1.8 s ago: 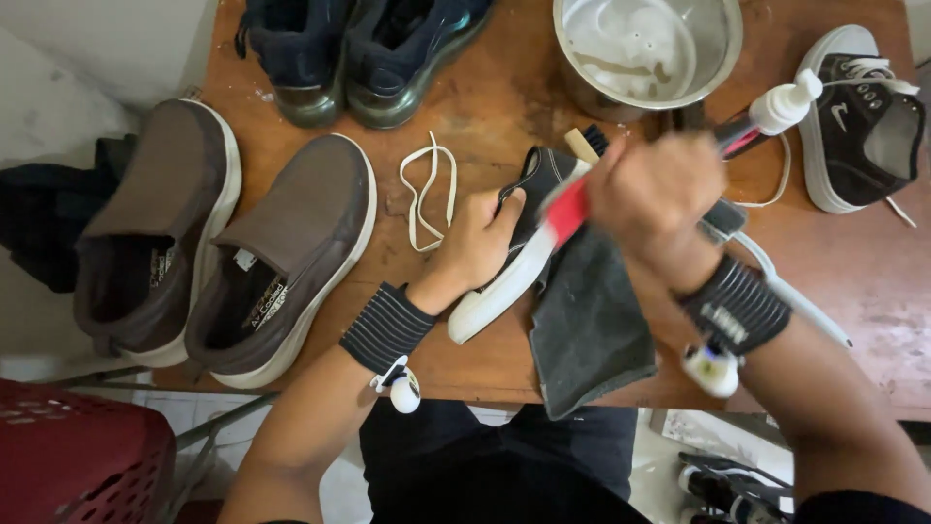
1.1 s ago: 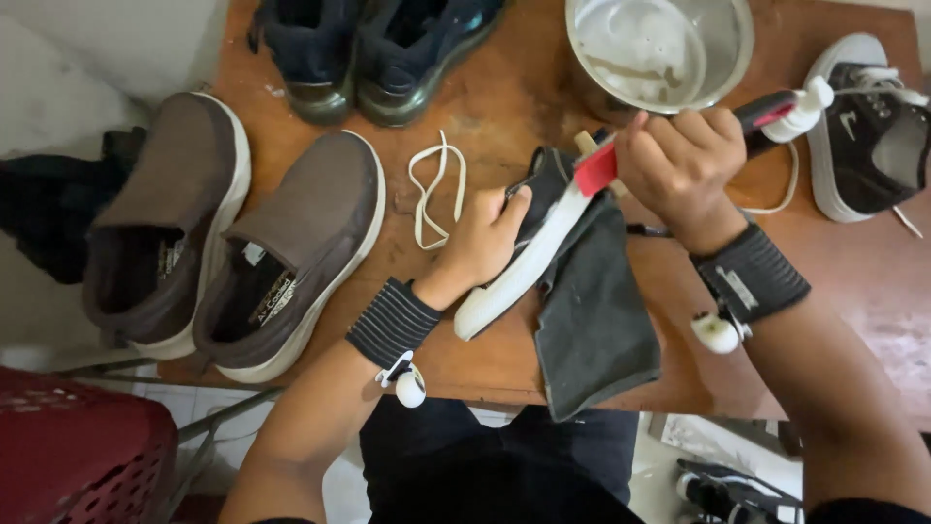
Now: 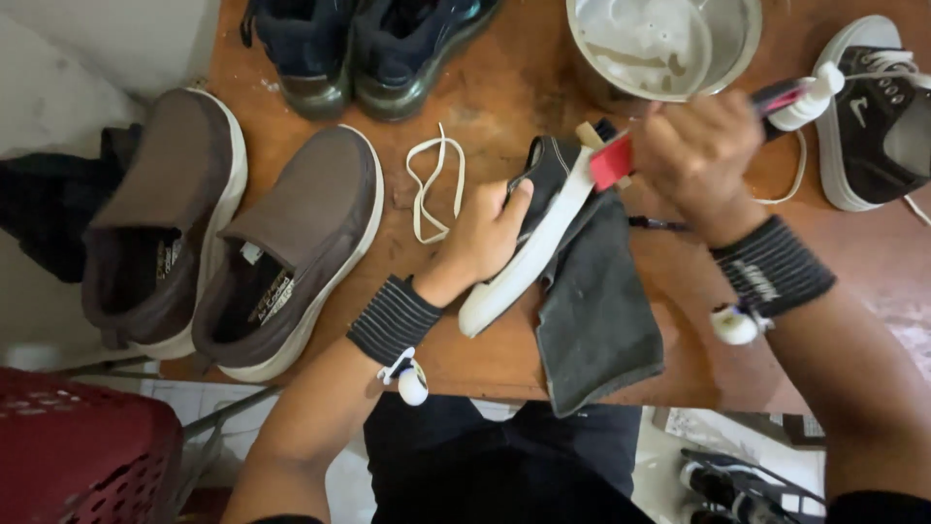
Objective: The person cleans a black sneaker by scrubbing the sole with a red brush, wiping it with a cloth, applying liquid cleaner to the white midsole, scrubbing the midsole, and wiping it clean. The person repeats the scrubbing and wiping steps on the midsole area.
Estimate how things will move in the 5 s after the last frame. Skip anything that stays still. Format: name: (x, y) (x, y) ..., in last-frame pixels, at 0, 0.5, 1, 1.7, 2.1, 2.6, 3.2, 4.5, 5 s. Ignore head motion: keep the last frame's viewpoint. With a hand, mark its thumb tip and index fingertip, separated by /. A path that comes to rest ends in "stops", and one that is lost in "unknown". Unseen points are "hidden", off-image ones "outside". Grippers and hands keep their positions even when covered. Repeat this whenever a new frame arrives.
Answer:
black canvas sneaker with white sole: (531, 236) (530, 237) (524, 241) (541, 220) (512, 171) (513, 209) (563, 211) (548, 205) (542, 214)
red brush with black grip: (692, 131) (688, 141) (627, 185) (718, 155) (666, 200) (641, 259) (769, 165) (655, 185) (696, 120)
left hand: (527, 183)/(504, 215) (526, 184)/(514, 227) (527, 182)/(516, 225) (548, 194)/(540, 192) (498, 214)/(481, 195) (526, 136)/(541, 150) (586, 126)/(595, 148) (565, 123)/(569, 161) (572, 136)/(600, 142)
right hand: (663, 120)/(659, 164) (644, 124)/(645, 168) (619, 150)/(620, 194) (703, 108)/(708, 156) (678, 195)/(598, 120) (626, 251)/(564, 205) (633, 165)/(722, 161) (570, 195)/(618, 180) (745, 54)/(727, 95)

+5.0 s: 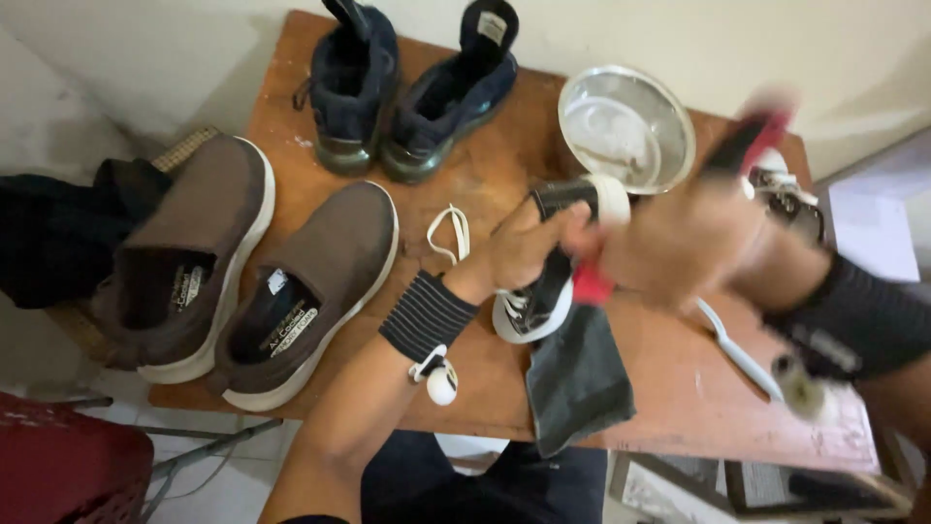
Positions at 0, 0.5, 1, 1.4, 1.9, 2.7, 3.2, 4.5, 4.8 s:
black canvas sneaker with white sole: (557, 262) (561, 278) (567, 264) (575, 268) (536, 250) (523, 242) (522, 240) (519, 244) (508, 265)
red brush with black grip: (676, 204) (728, 170) (749, 155) (753, 233) (692, 317) (691, 335) stops
dark gray cloth: (577, 373) (577, 373) (577, 373) (577, 373) (577, 373) (577, 373) (583, 352) (581, 272) (531, 247)
left hand: (587, 204)/(606, 212) (602, 217)/(618, 218) (594, 218)/(612, 225) (600, 219)/(627, 209) (530, 201)/(548, 202) (511, 190)/(536, 188) (507, 174)/(536, 181) (536, 167)/(538, 167) (528, 219)/(541, 202)
right hand: (708, 164)/(694, 190) (624, 167)/(692, 212) (632, 177)/(700, 207) (644, 221)/(692, 257) (681, 309)/(672, 297) (666, 339)/(683, 318) (629, 421)/(623, 413) (634, 167)/(636, 166) (571, 171)/(547, 163)

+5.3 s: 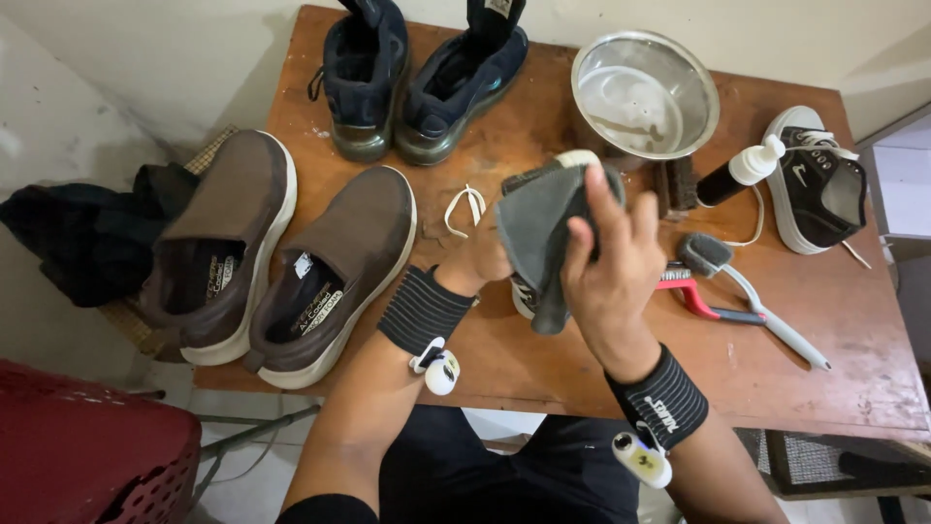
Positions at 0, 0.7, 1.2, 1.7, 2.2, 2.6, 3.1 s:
black canvas sneaker with white sole: (541, 233) (529, 220) (515, 202) (508, 209) (500, 196) (502, 208) (499, 194)
dark gray cloth: (550, 233) (603, 199) (528, 277) (616, 255) (528, 263) (585, 316) (597, 313)
left hand: (544, 166)/(563, 173) (510, 156)/(537, 156) (505, 135)/(513, 138) (482, 130)/(494, 119) (492, 123)/(471, 113) (462, 122)/(487, 114) (492, 177)/(497, 151)
right hand: (577, 226)/(587, 173) (624, 149)/(614, 135) (523, 312)/(530, 311) (622, 172)/(631, 156) (530, 295)/(529, 290) (586, 325)/(593, 311) (673, 315)/(682, 297)

